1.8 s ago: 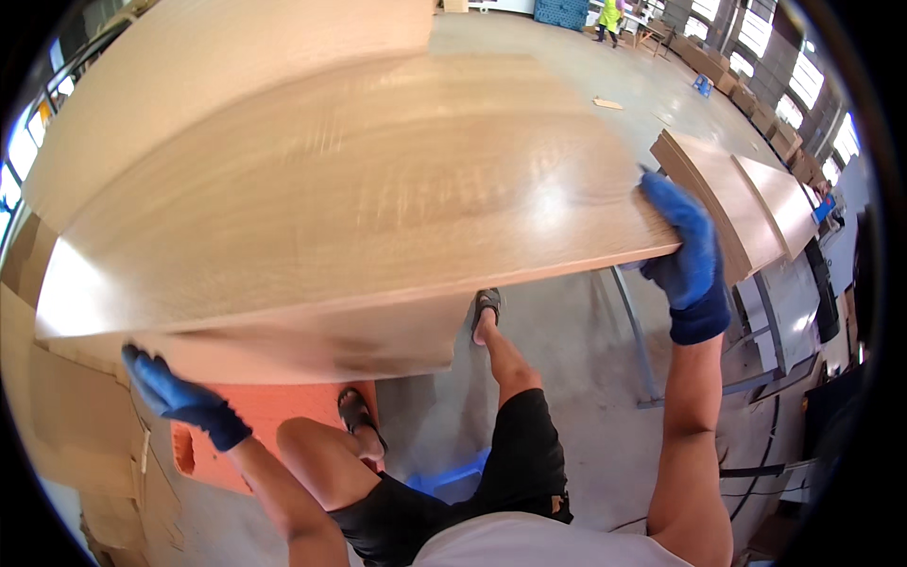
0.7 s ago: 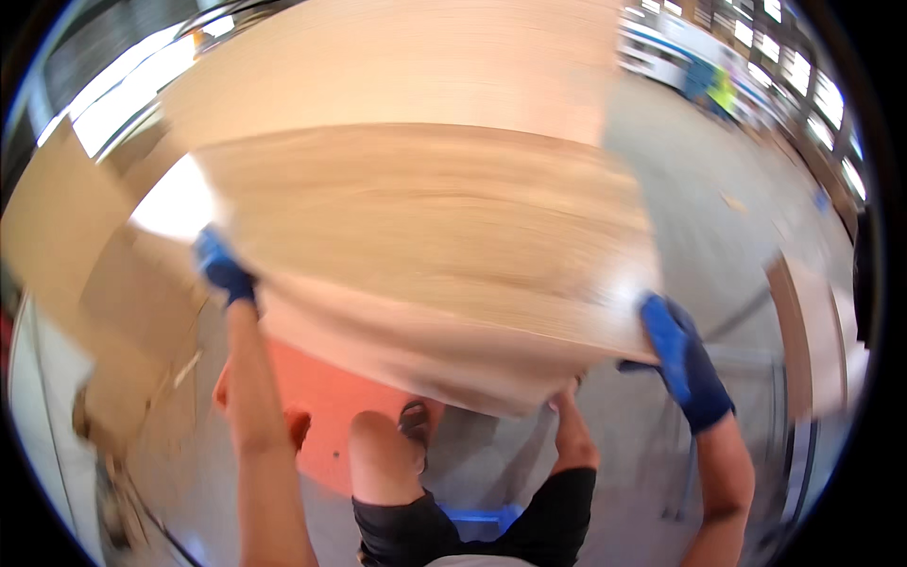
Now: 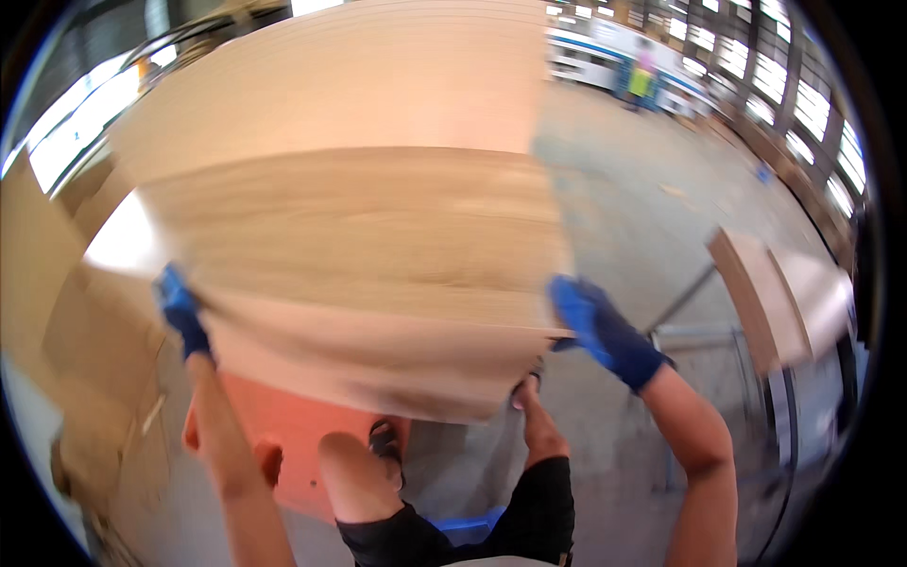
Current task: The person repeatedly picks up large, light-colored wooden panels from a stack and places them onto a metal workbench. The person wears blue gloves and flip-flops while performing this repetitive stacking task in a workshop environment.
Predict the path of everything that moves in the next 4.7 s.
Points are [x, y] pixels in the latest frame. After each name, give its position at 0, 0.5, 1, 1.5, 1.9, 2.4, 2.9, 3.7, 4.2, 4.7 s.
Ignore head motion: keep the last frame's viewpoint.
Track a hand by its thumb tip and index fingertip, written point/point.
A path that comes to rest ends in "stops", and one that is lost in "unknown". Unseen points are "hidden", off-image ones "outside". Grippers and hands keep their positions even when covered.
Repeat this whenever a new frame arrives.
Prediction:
light oak wooden panel: [811, 295] [811, 295] [801, 310] [795, 329] [745, 346] [560, 362] [394, 248] [363, 220] [352, 209] [335, 202]
left hand: [165, 273]/[169, 264] [176, 285]/[179, 275] [373, 382]/[372, 370] [720, 358]/[720, 378] [566, 405]/[573, 386] [129, 365]/[138, 342] [190, 307]/[191, 296] [162, 255]/[171, 277] [158, 252]/[166, 274] [170, 271]/[184, 274]
right hand: [559, 284]/[557, 305] [624, 306]/[596, 305] [783, 367]/[761, 362] [738, 400]/[708, 394] [737, 442]/[704, 420] [756, 433]/[752, 411] [561, 434]/[537, 421] [557, 268]/[559, 294] [541, 262]/[556, 291] [553, 271]/[547, 290]

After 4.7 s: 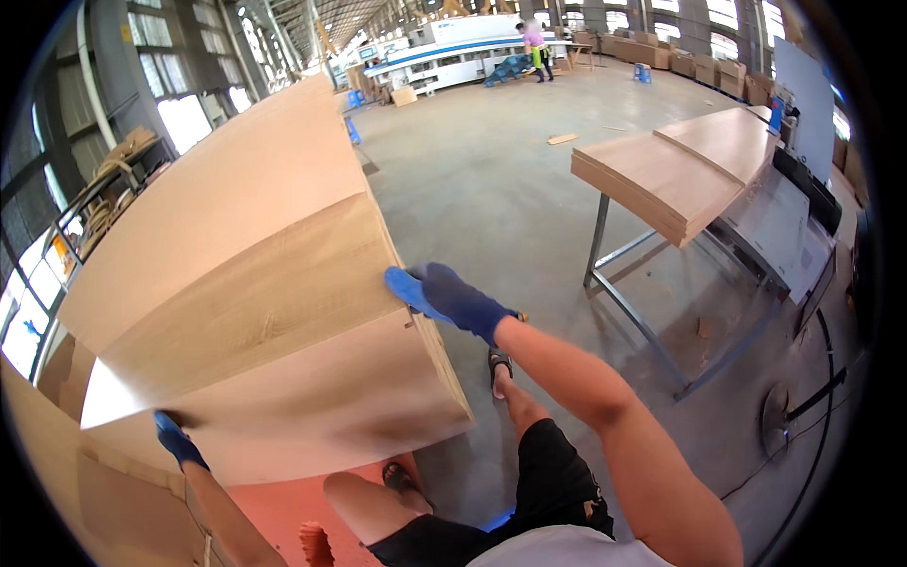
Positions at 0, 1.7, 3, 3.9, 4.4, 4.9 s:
light oak wooden panel: [716, 142] [716, 142] [676, 170] [546, 267] [316, 315] [225, 332]
left hand: [158, 410]/[170, 409] [448, 485]/[448, 491] [582, 351]/[582, 357] [275, 413]/[293, 415] [121, 465]/[115, 469] [179, 448]/[195, 457]
right hand: [399, 279]/[412, 294] [599, 425]/[590, 429] [686, 272]/[673, 286] [725, 249]/[702, 257] [363, 429]/[366, 441] [428, 292]/[450, 297]

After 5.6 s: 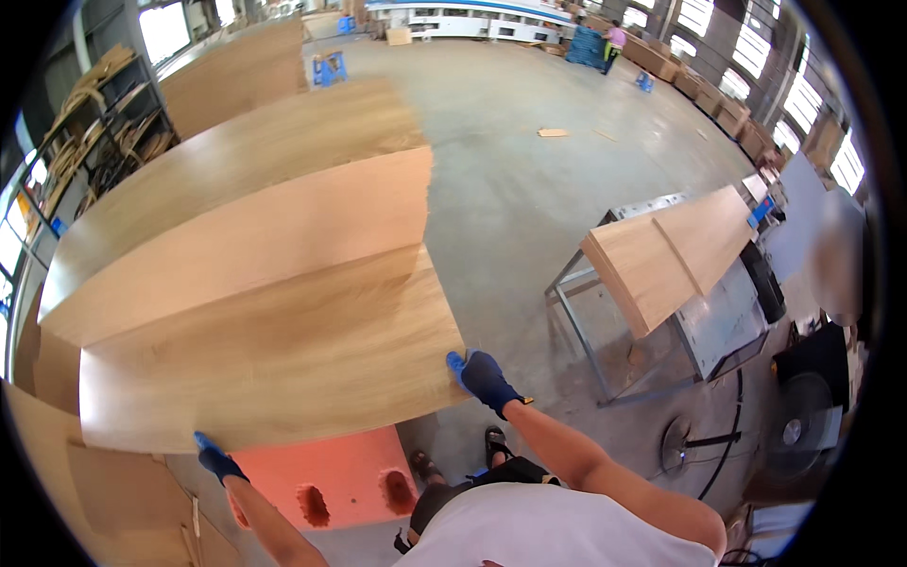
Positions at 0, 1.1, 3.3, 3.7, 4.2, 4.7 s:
light oak wooden panel: [276, 357] [323, 339] [323, 339] [323, 339] [323, 339] hidden
light oak wooden panel: [704, 234] [704, 234] [562, 339] [418, 388] [310, 390] [273, 359]
left hand: [198, 433]/[202, 431] [409, 432]/[422, 445] [413, 445]/[416, 437] [173, 496]/[165, 496] [240, 468]/[240, 459] [179, 432]/[187, 432]
right hand: [451, 356]/[462, 364] [657, 348]/[651, 350] [695, 337]/[680, 331] [543, 423]/[521, 428] [556, 359]/[563, 360] [464, 354]/[463, 366]

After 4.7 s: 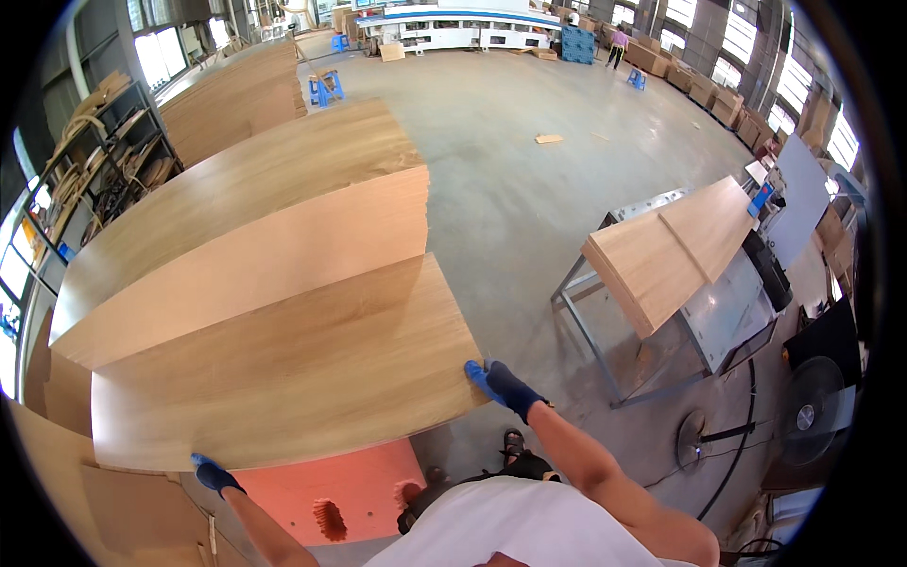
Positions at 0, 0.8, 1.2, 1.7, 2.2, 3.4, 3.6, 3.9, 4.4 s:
light oak wooden panel: [283, 376] [496, 352] stops
light oak wooden panel: [709, 224] [709, 224] [709, 224] [709, 224] [709, 224] [669, 264] [658, 275] [647, 291] [555, 330]
right hand: [470, 364]/[471, 376] [448, 366]/[454, 372] [506, 378]/[499, 385] [615, 382]/[601, 379] [646, 341]/[631, 342] [646, 338]/[635, 343] [621, 356]/[610, 363] [584, 398]/[567, 404] [693, 338]/[674, 332]

